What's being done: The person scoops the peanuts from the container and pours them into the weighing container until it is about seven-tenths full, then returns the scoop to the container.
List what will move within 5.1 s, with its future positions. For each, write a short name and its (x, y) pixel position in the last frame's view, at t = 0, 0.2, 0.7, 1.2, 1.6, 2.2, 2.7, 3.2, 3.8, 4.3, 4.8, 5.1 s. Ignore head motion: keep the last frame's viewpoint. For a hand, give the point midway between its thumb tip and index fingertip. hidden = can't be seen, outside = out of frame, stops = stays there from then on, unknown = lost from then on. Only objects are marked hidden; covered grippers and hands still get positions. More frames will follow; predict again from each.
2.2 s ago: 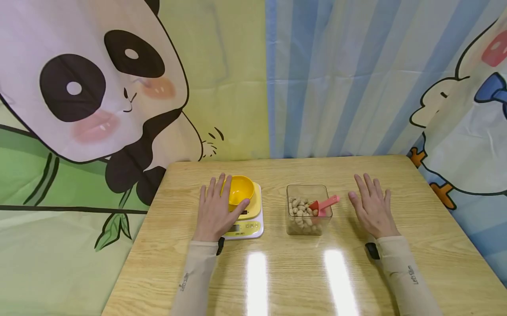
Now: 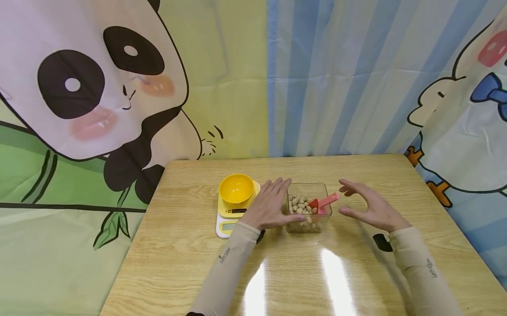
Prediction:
right hand: (340, 195) (335, 196) (326, 201) (324, 205) (323, 202) (325, 200) (327, 199) (332, 194) (328, 194) (324, 197) stops

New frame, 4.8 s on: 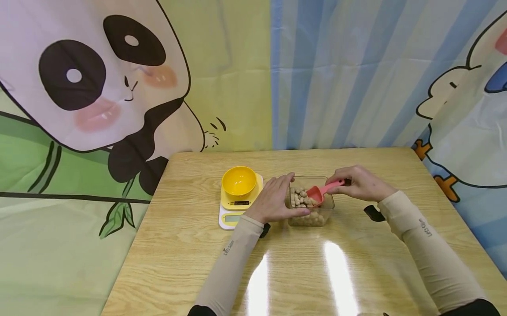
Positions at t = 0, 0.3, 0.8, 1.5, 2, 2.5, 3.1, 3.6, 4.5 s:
pink plastic scoop: (320, 191) (317, 193) (316, 193) (318, 192) (321, 190) (323, 187) (326, 184) (327, 182) (314, 162)
scoopful of peanuts: hidden hidden (304, 198) (304, 195) (306, 193) (309, 188) (312, 186) (313, 183) (300, 163)
left hand: (300, 192) (300, 192) (300, 192) (300, 192) (300, 192) (298, 190) (266, 177) (237, 177) (235, 180)
right hand: (327, 191) (324, 192) (323, 193) (327, 190) (332, 189) (336, 186) (339, 184) (341, 181) (329, 160)

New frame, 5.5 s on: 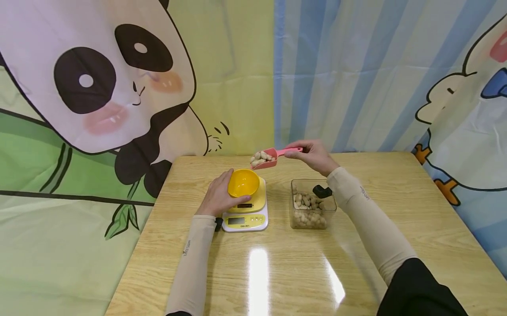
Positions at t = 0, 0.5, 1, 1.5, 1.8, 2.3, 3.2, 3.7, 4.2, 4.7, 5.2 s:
pink plastic scoop: (273, 155) (258, 170) (259, 172) (259, 174) (262, 172) (278, 166) (323, 177) (327, 187) stops
scoopful of peanuts: (261, 158) (246, 178) (244, 188) stops
left hand: (239, 182) (239, 182) (239, 182) (239, 182) (238, 183) (239, 182) (239, 182) (239, 182) (258, 175) (293, 190) (300, 196)
right hand: (284, 152) (266, 165) (264, 169) (265, 170) (269, 169) (289, 162) (338, 175) (341, 185) (338, 187) (336, 186) (334, 187)

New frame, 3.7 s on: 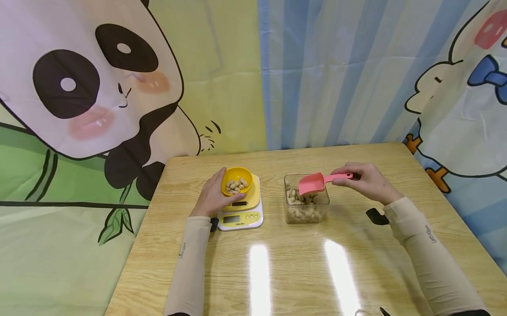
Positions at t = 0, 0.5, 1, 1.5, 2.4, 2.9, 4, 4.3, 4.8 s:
pink plastic scoop: (318, 182) (317, 183) (316, 183) (315, 184) (312, 185) (313, 188) (308, 185) (308, 186) (309, 191)
left hand: (232, 181) (250, 173) (285, 187) (292, 191) stops
right hand: (333, 179) (329, 181) (328, 181) (325, 182) (317, 184) (323, 185) (316, 186) (318, 185) (317, 189)

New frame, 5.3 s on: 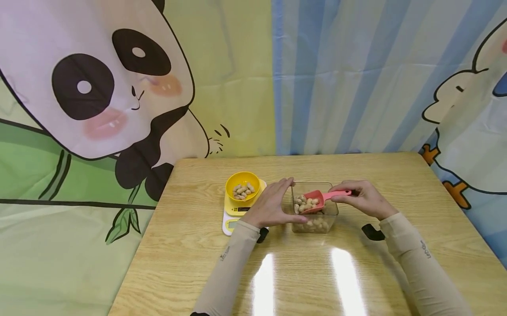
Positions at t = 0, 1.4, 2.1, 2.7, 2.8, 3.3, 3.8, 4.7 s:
pink plastic scoop: (321, 198) (326, 192) (310, 179) (291, 168) (291, 167) (291, 160) (276, 163) (267, 174)
scoopful of peanuts: (307, 204) (310, 196) (295, 184) (276, 174) (277, 173) (275, 167) (264, 169) (253, 185)
right hand: (332, 196) (340, 190) (323, 178) (304, 165) (303, 164) (302, 157) (289, 159) (276, 170)

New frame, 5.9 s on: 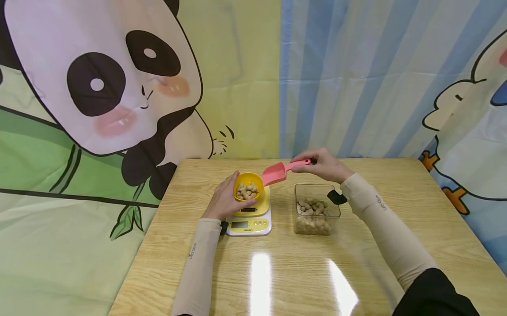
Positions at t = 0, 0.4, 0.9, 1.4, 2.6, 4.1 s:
pink plastic scoop: (280, 171) (291, 170) (307, 173) (318, 184) (328, 193) (322, 196)
right hand: (291, 168) (304, 167) (323, 171) (334, 183) (342, 191) (330, 195)

